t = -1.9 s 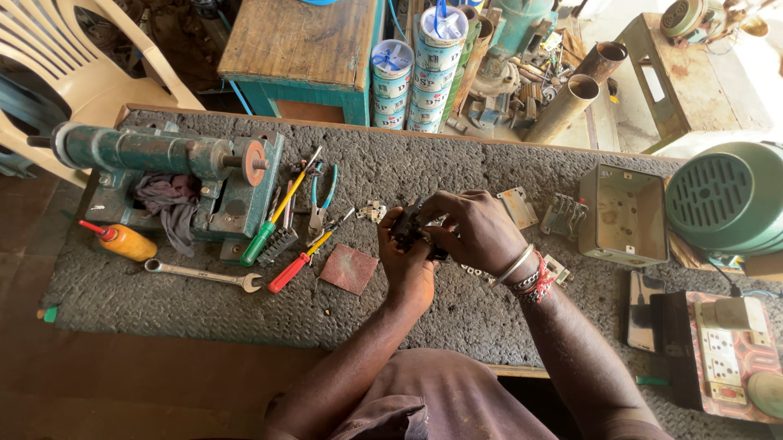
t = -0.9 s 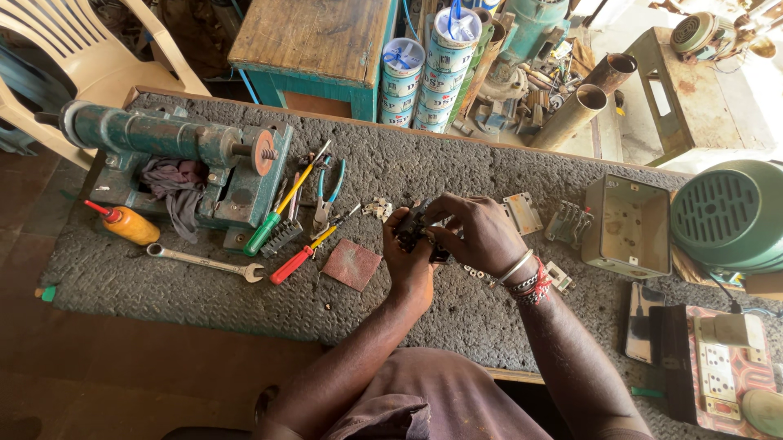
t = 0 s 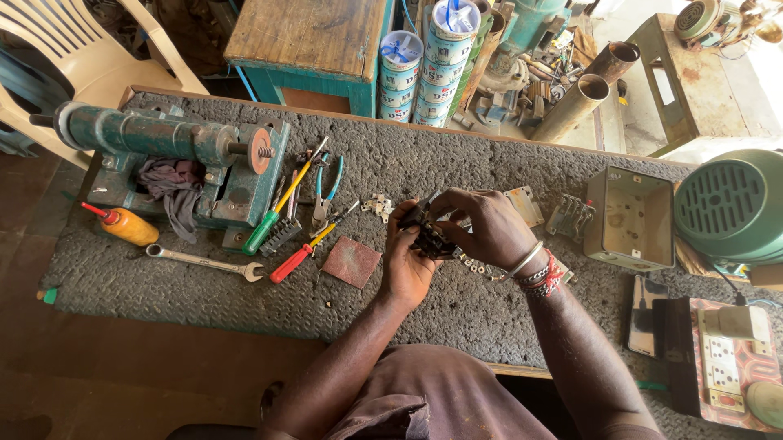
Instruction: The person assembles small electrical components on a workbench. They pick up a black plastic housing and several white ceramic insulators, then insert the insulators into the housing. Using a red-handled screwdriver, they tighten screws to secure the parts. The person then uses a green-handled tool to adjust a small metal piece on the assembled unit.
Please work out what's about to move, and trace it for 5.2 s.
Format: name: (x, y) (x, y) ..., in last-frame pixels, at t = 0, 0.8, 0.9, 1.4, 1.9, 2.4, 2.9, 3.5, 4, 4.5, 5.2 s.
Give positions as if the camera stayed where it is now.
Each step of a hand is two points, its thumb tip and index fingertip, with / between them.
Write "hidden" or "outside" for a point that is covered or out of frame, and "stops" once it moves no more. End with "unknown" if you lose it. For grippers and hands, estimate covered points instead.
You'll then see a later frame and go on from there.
black plastic housing with beige bar: (427, 232) (429, 232) (430, 232) (429, 231) (428, 232) (429, 231) (414, 243) (366, 255) (312, 259) (345, 245) (398, 230)
red-handled screwdriver with yellow shaft: (312, 244) (312, 244) (312, 244) (312, 244) (312, 244) (312, 244) (312, 244) (312, 244) (300, 247) (481, 169) (519, 230)
left hand: (416, 229)/(414, 203) (417, 228)/(415, 201) (417, 229)/(415, 202) (416, 225)/(416, 199) (414, 223)/(411, 201) (422, 224)/(414, 203) (395, 237)/(390, 215) (348, 248)/(347, 228) (282, 258)/(291, 226) (316, 240)/(339, 203) (384, 213)/(415, 202)
right hand: (438, 226)/(436, 210) (437, 228)/(436, 212) (438, 229)/(435, 214) (437, 222)/(435, 207) (432, 223)/(434, 209) (435, 230)/(437, 206) (495, 223)/(495, 213) (428, 239)/(426, 230) (352, 213)/(341, 204) (453, 207)/(455, 197) (465, 239)/(450, 233)

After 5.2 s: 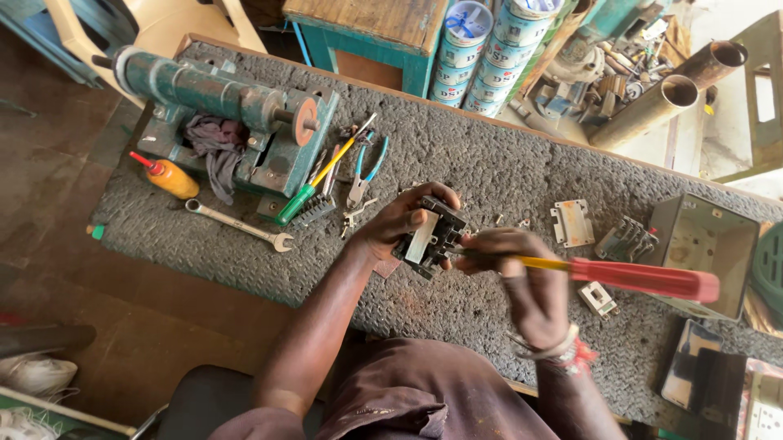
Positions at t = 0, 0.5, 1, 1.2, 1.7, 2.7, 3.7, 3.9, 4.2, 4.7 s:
black plastic housing with beige bar: (429, 236) (435, 247) (444, 253) (447, 256) (453, 249) (448, 221) (458, 221) (460, 221) (464, 223) (466, 226)
red-handled screwdriver with yellow shaft: (565, 265) (539, 308) (507, 285) (504, 277) (507, 296) (563, 254) (517, 297) (526, 288) (518, 286) (510, 295)
left hand: (418, 217)/(454, 207) (442, 228)/(467, 236) (466, 239)/(483, 253) (476, 245)/(490, 257) (478, 230)/(494, 243) (444, 215)/(430, 193) (452, 221)/(435, 193) (454, 224)/(437, 194) (456, 226)/(442, 194) (462, 220)/(445, 196)
right hand: (502, 261)/(486, 251) (498, 290)/(502, 287) (470, 277)/(484, 269) (471, 278)/(479, 264) (472, 278)/(480, 274) (522, 261)/(534, 263) (493, 272)/(504, 274) (497, 269)/(506, 269) (495, 267)/(504, 269) (486, 272)/(498, 275)

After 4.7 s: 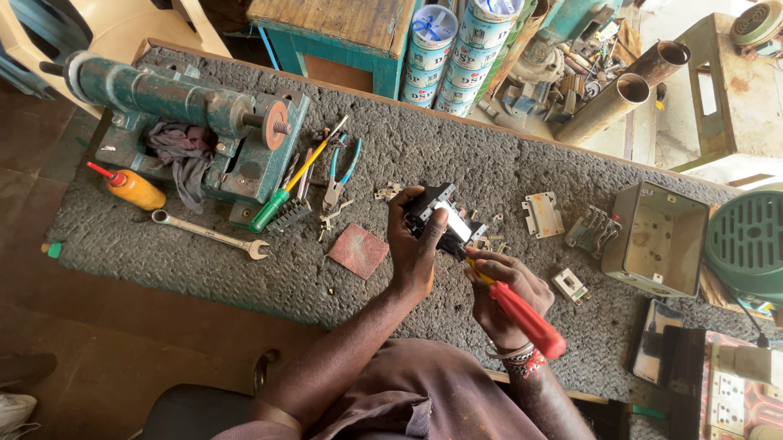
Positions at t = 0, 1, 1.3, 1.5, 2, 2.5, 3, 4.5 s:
black plastic housing with beige bar: (444, 221) (446, 224) (442, 221) (440, 219) (439, 214) (451, 216) (446, 222) (421, 275)
red-handled screwdriver with yellow shaft: (492, 285) (483, 288) (539, 288) (619, 278) (457, 275) (450, 278) (449, 279) (448, 260)
left hand: (440, 215)/(422, 192) (450, 220)/(427, 197) (444, 213)/(422, 193) (438, 214)/(421, 194) (418, 214)/(413, 189) (410, 213)/(424, 187) (402, 216)/(420, 191) (420, 279)/(412, 267)
right hand: (466, 265)/(479, 266) (467, 265)/(476, 268) (510, 273)/(517, 269) (575, 272)/(596, 263) (461, 286)/(469, 286) (510, 233)/(511, 223) (445, 291)/(458, 281) (437, 297)/(434, 245)

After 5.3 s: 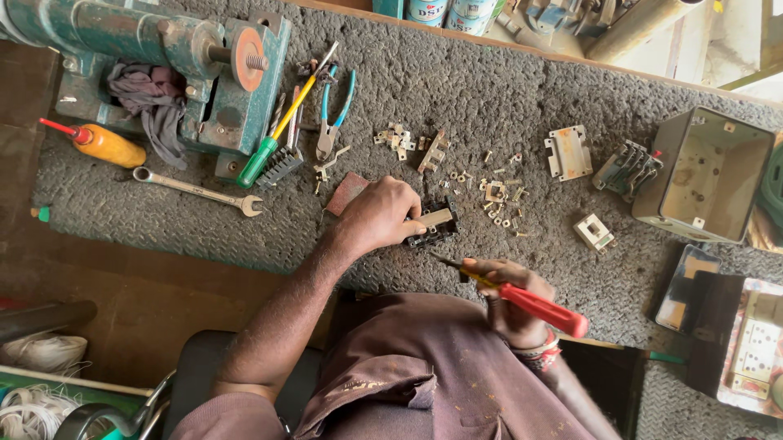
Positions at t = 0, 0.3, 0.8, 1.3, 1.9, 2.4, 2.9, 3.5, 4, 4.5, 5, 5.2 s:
red-handled screwdriver with yellow shaft: (499, 287) (474, 273) (456, 260) (459, 260) (458, 259) (454, 264) (466, 260) (452, 254) (455, 255) (451, 264) (467, 250) (460, 254)
left hand: (421, 233)/(413, 221) (420, 230)/(410, 220) (422, 229)/(410, 222) (422, 228)/(410, 222) (423, 227)/(411, 221) (423, 225)/(411, 219) (421, 227)/(409, 220) (424, 222)/(417, 216) (428, 228)/(420, 212) (424, 229)/(420, 211) stops
right hand: (486, 280)/(491, 272) (474, 265)/(473, 263) (449, 254)/(454, 251) (454, 253)/(458, 251) (457, 249)/(455, 249) (458, 252)/(447, 252) (469, 252)/(466, 252) (463, 254)/(445, 240) (458, 253)/(448, 240) (456, 255)/(442, 248) (453, 245)/(464, 235) (448, 251)/(458, 244)

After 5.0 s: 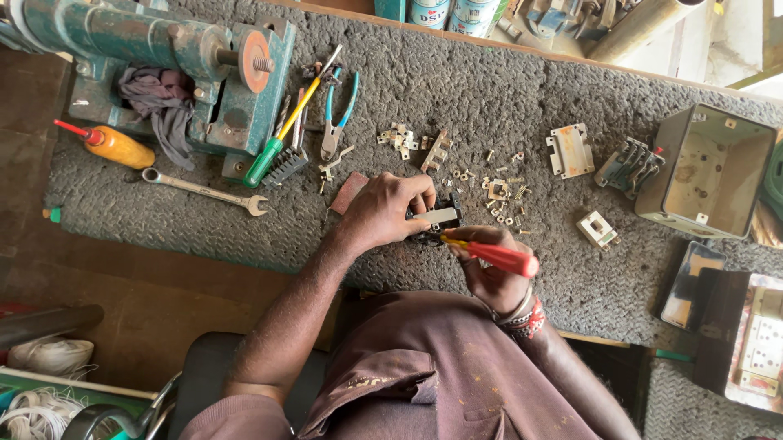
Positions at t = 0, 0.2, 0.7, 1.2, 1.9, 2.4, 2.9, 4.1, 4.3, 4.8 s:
red-handled screwdriver with yellow shaft: (469, 246) (461, 249) (469, 261) (531, 253) (482, 246) (485, 246) (487, 240) (538, 223) (535, 235) (482, 258)
right hand: (455, 241)/(466, 231) (451, 247)/(460, 240) (465, 253)/(465, 256) (518, 248)/(531, 242) (483, 243)/(483, 236) (483, 241)/(478, 235) (490, 241)/(484, 230) (523, 220)/(538, 209) (520, 233)/(533, 221) (481, 247)/(479, 250)

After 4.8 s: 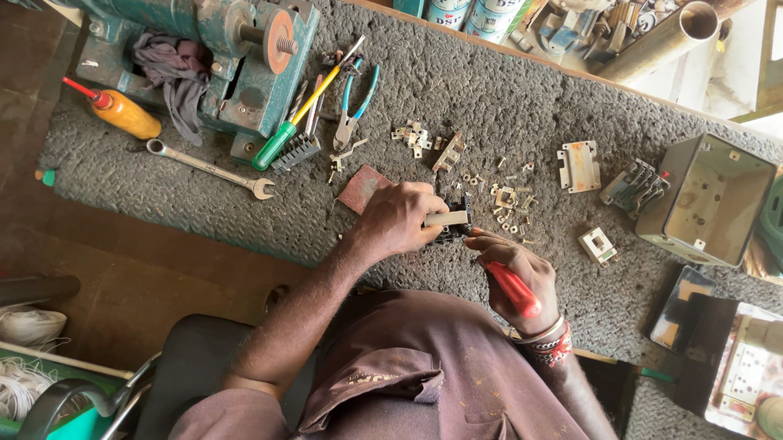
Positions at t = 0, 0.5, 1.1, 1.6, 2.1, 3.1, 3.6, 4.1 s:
red-handled screwdriver with yellow shaft: (488, 264) (542, 259) (546, 259) (554, 256) (529, 262) (481, 266) (492, 270) (523, 268)
right hand: (488, 253)/(487, 256) (529, 251)/(541, 247) (533, 253)/(547, 249) (540, 252)/(562, 246) (518, 253)/(523, 257) (473, 262)/(476, 263) (483, 260)/(487, 264) (513, 264)/(520, 266)

